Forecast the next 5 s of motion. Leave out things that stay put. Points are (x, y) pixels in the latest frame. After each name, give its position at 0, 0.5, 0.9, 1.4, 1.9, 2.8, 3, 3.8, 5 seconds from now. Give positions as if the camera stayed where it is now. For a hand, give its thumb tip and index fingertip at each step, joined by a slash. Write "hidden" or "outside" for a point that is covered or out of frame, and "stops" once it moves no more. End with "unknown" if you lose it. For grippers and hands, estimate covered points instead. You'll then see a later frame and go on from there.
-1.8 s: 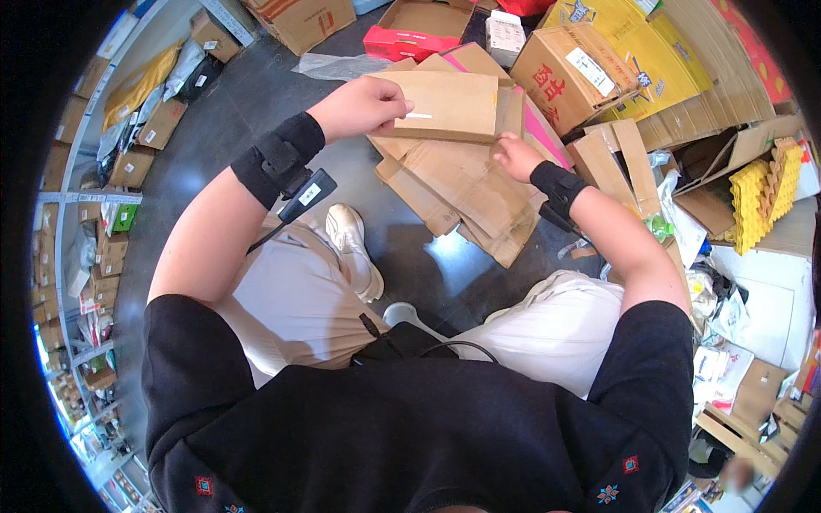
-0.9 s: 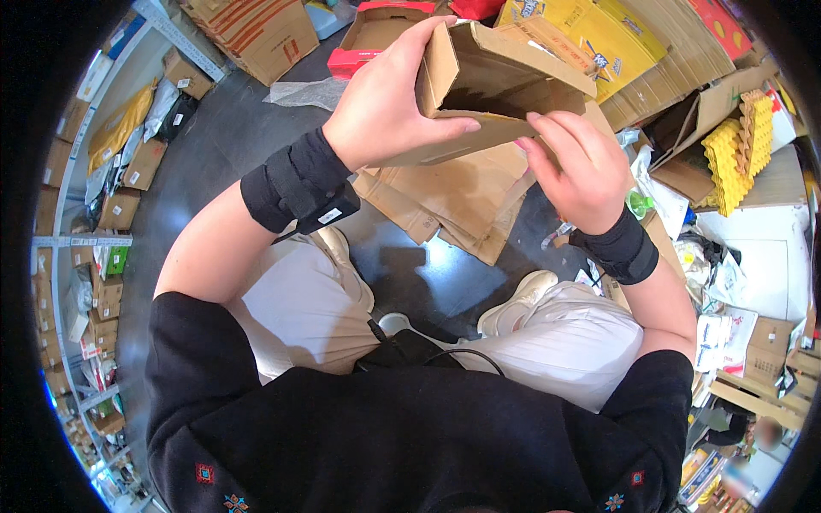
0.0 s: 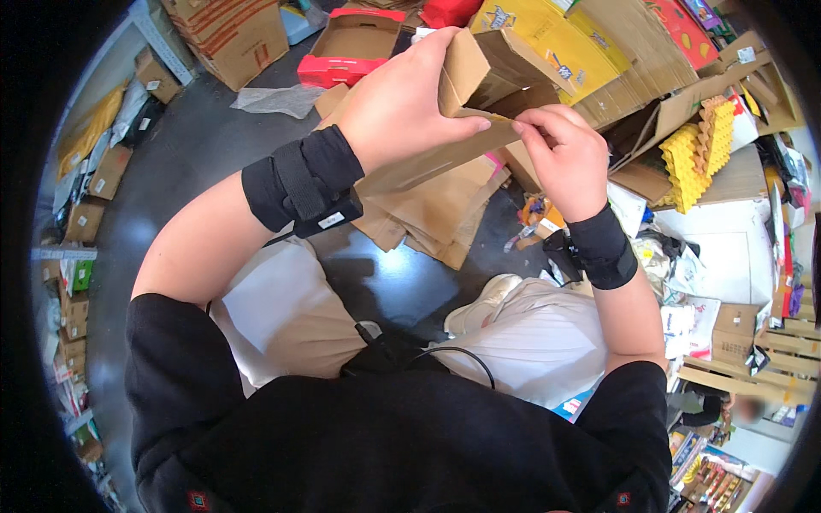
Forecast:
slim plain brown cardboard box: (472, 118) (439, 134) (456, 114) (438, 119) (429, 123) (417, 130) (413, 130) (406, 148) (422, 189)
thin strip of yellowish tape: hidden (465, 110) (484, 119) (468, 116) (469, 110) (542, 98) (534, 95) (526, 96) (526, 100)
left hand: (479, 124)/(451, 29) (454, 119)/(410, 47) (466, 115)/(444, 46) (443, 108)/(420, 44) (440, 105)/(415, 44) (431, 105)/(405, 52) (432, 107)/(410, 46) (438, 110)/(464, 50) (452, 148)/(497, 131)
right hand: (521, 126)/(522, 121) (494, 121)/(499, 121) (495, 133)/(502, 129) (492, 132)/(492, 134) (510, 103)/(495, 107) (571, 110)/(558, 93) (554, 116)/(544, 104) (561, 106)/(535, 101) (514, 127)/(490, 137)

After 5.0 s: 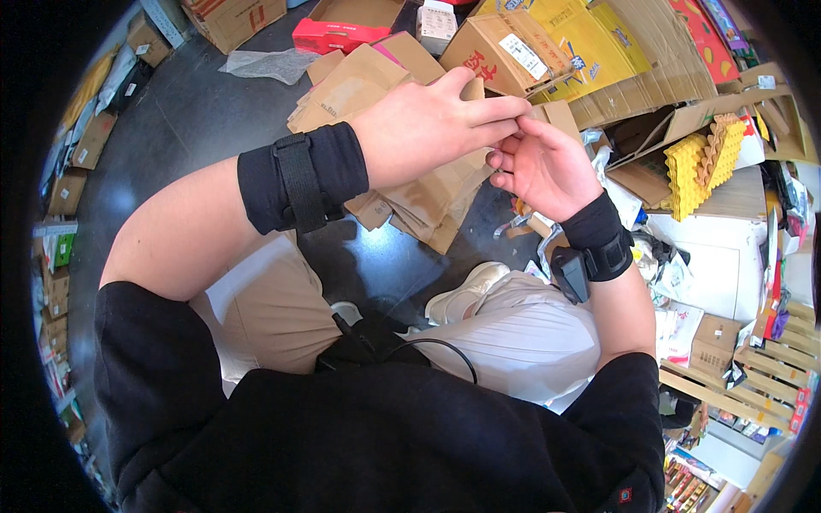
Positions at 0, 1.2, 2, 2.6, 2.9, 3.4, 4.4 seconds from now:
slim plain brown cardboard box: (417, 173) (416, 189) (415, 199) (389, 149) (387, 147) (388, 150) (385, 141)
thin strip of yellowish tape: (544, 87) (525, 133) (539, 96) (562, 182) hidden hidden hidden
crumpled wad of orange tape and cardboard scraps: (526, 218) (526, 218) (526, 218) (526, 218) (526, 218) (545, 194) (542, 199)
left hand: (455, 130)/(509, 117) (431, 164)/(516, 143) (430, 171)/(517, 150) (408, 118)/(472, 79) (391, 109)/(452, 74) (396, 118)/(451, 78) (396, 119)/(449, 80)
right hand: (527, 114)/(499, 123) (531, 141)/(520, 124) (569, 128)/(566, 126) (562, 195)/(570, 196) (563, 191)/(567, 189) (557, 188)/(562, 190) (554, 188)/(565, 206)

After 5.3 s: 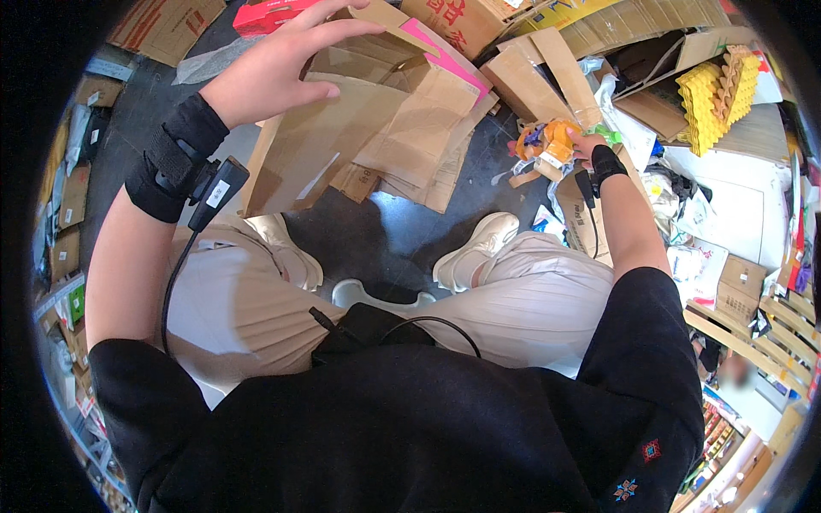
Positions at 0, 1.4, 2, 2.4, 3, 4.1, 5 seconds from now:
slim plain brown cardboard box: (327, 122) (371, 75) (411, 93) (392, 56) (419, 45) outside outside
left hand: (324, 88)/(383, 24) (331, 19)/outside (375, 50)/(376, 28) outside/(297, 1) (304, 17)/(314, 34) (298, 3)/(319, 13) outside
right hand: (564, 128)/(574, 143) (489, 83)/(517, 41) (482, 46)/(480, 36) (523, 38)/(474, 51) (500, 58)/(515, 13) (449, 60)/(484, 55) (467, 90)/(469, 57)

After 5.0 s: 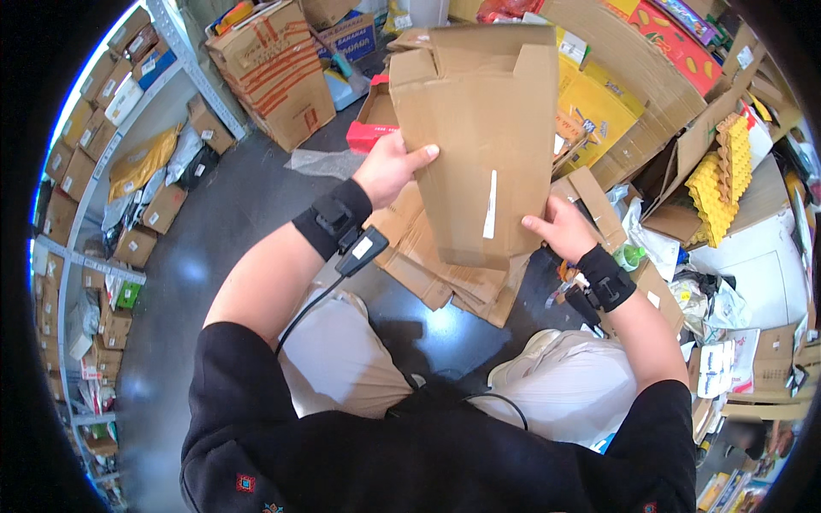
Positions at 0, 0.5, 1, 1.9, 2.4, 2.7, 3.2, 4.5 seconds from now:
slim plain brown cardboard box: (477, 147) (486, 154) (484, 168) (442, 186) (442, 202) (441, 206) (428, 212) (451, 202)
left hand: (436, 149)/(441, 132) (434, 132)/(437, 115) (437, 137)/(452, 128) (323, 119)/(323, 118) (335, 134)/(346, 129) (331, 145)/(341, 141) (331, 170)/(338, 167) (413, 158)/(414, 165)
right hand: (523, 222)/(524, 199) (534, 220)/(540, 211) (542, 205)/(546, 199) (483, 217)/(478, 194) (441, 235)/(452, 220) (438, 234)/(452, 200) (440, 240)/(452, 204) (520, 205)/(527, 210)

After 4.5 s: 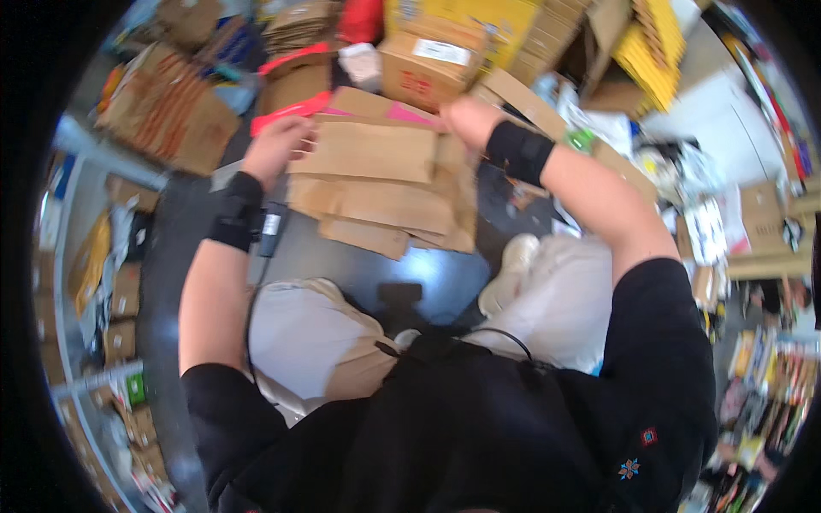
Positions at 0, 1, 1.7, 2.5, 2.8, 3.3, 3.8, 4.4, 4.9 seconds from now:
crumpled wad of orange tape and cardboard scraps: (526, 190) (526, 190) (526, 190) (526, 190) (535, 169) stops
left hand: (315, 120)/(321, 127) (401, 122)/(400, 123) (367, 160)/(366, 158) (381, 148)/(381, 147) (378, 153)/(379, 151) (372, 151)/(372, 151) (372, 149)/(371, 147) (371, 153)/(371, 152) (371, 155)/(371, 154)
right hand: (445, 124)/(455, 126) (602, 230)/(611, 233) (558, 156)/(569, 161) (555, 174)/(573, 151) (539, 173)/(563, 161) (530, 171)/(540, 167) (535, 168)/(551, 158) (539, 163)/(545, 154) (538, 165)/(540, 156)

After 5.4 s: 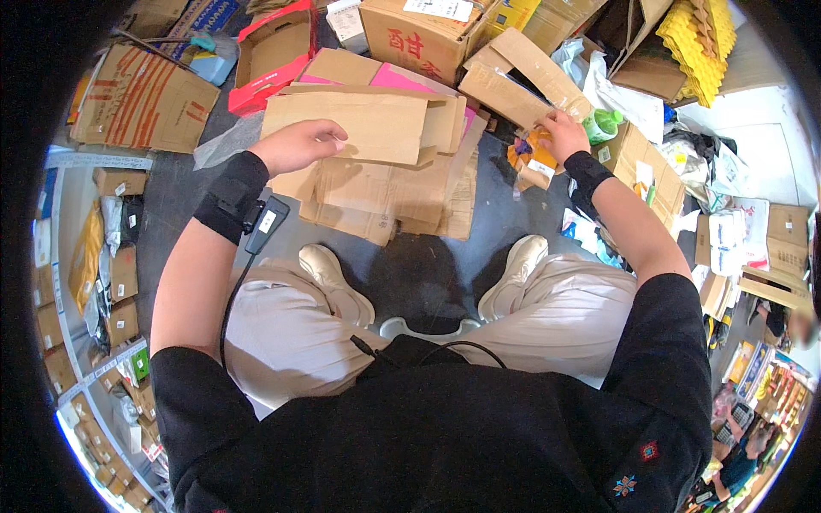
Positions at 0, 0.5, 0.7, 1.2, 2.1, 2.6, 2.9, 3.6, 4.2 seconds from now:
crumpled wad of orange tape and cardboard scraps: (534, 154) (536, 155) (532, 160) (508, 185) (441, 211) (413, 197) (425, 170) (376, 163) (368, 152)
left hand: (341, 146)/(343, 141) (341, 147)/(342, 142) (352, 143)/(352, 139) (373, 137)/(373, 130) (431, 174)/(463, 138) (382, 164)/(421, 142) (383, 160)/(416, 130) (344, 155)/(367, 127) (347, 140)/(353, 110)
right hand: (545, 140)/(543, 123) (545, 132)/(541, 125) (549, 137)/(545, 131) (543, 178)/(538, 170) (486, 218)/(489, 189) (496, 180)/(482, 161) (532, 92)/(526, 86) (528, 141)/(529, 138) (551, 122)/(549, 117)

